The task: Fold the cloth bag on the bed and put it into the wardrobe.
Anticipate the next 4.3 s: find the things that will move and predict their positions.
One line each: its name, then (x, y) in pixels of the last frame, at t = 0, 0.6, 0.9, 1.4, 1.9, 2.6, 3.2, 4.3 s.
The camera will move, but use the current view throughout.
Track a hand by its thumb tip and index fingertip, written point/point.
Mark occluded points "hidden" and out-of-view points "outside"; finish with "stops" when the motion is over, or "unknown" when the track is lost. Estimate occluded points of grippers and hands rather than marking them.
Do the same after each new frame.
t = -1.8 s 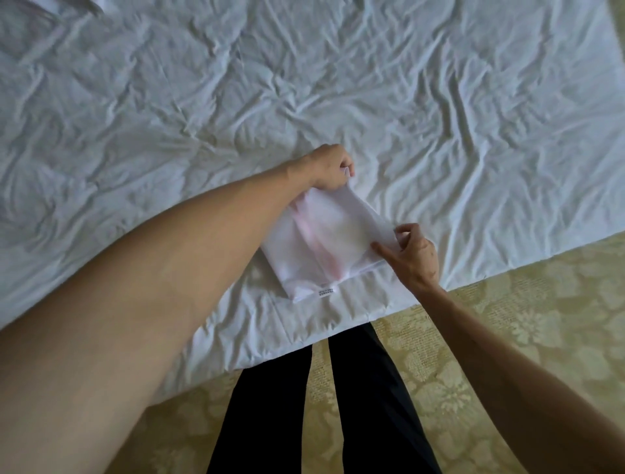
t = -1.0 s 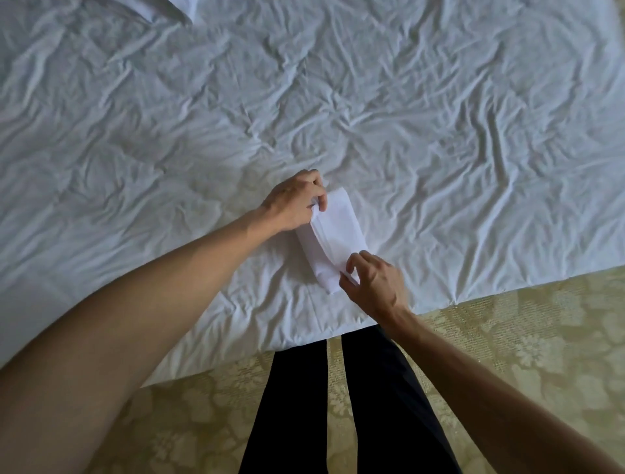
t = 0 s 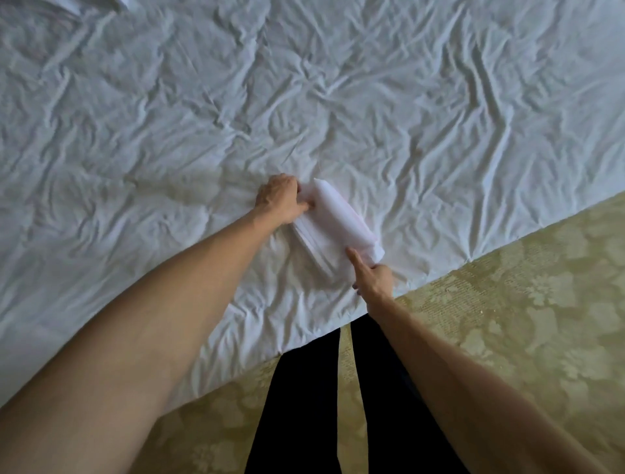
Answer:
white cloth bag: (336, 227) (333, 205) (275, 184) (135, 374) outside outside outside outside
left hand: (312, 203)/(296, 189) (278, 207)/(258, 224) (169, 222)/(152, 272) outside outside outside outside outside
right hand: (349, 247)/(354, 279) (360, 207)/(365, 225) (282, 177)/(314, 211) outside outside outside outside outside

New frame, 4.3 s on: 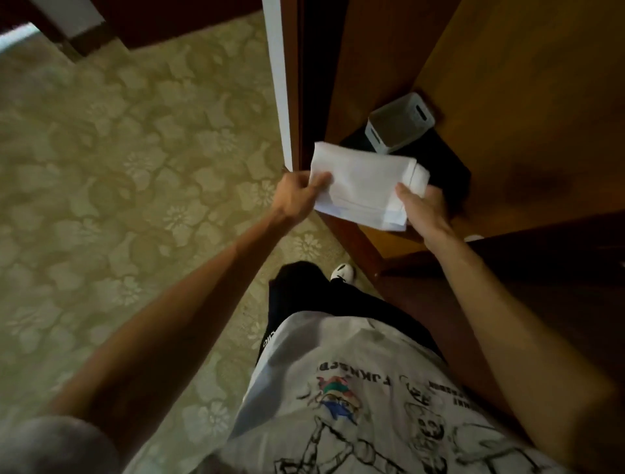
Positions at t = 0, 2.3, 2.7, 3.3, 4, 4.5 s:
white cloth bag: (364, 186) hidden (399, 136) stops
dark red sliding wardrobe door: (508, 252) (508, 252) (508, 252) (508, 252) (508, 252) outside

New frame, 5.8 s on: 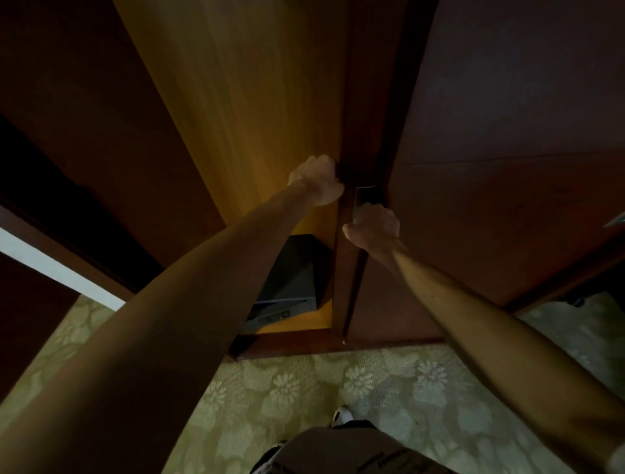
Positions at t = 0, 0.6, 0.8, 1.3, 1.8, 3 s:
dark red sliding wardrobe door: (365, 156) (360, 157) (352, 159) (318, 162) (272, 168) (196, 187)
left hand: (336, 183)/(336, 181) (325, 189)/(327, 189) (312, 192)/(310, 191) (250, 199)/(247, 198) (185, 204)/(184, 205) (105, 207)/(99, 210)
right hand: (347, 222)/(360, 220) (348, 221)/(353, 218) (334, 222)/(338, 221) (277, 221)/(283, 216) (207, 229)/(222, 216) (115, 232)/(129, 236)

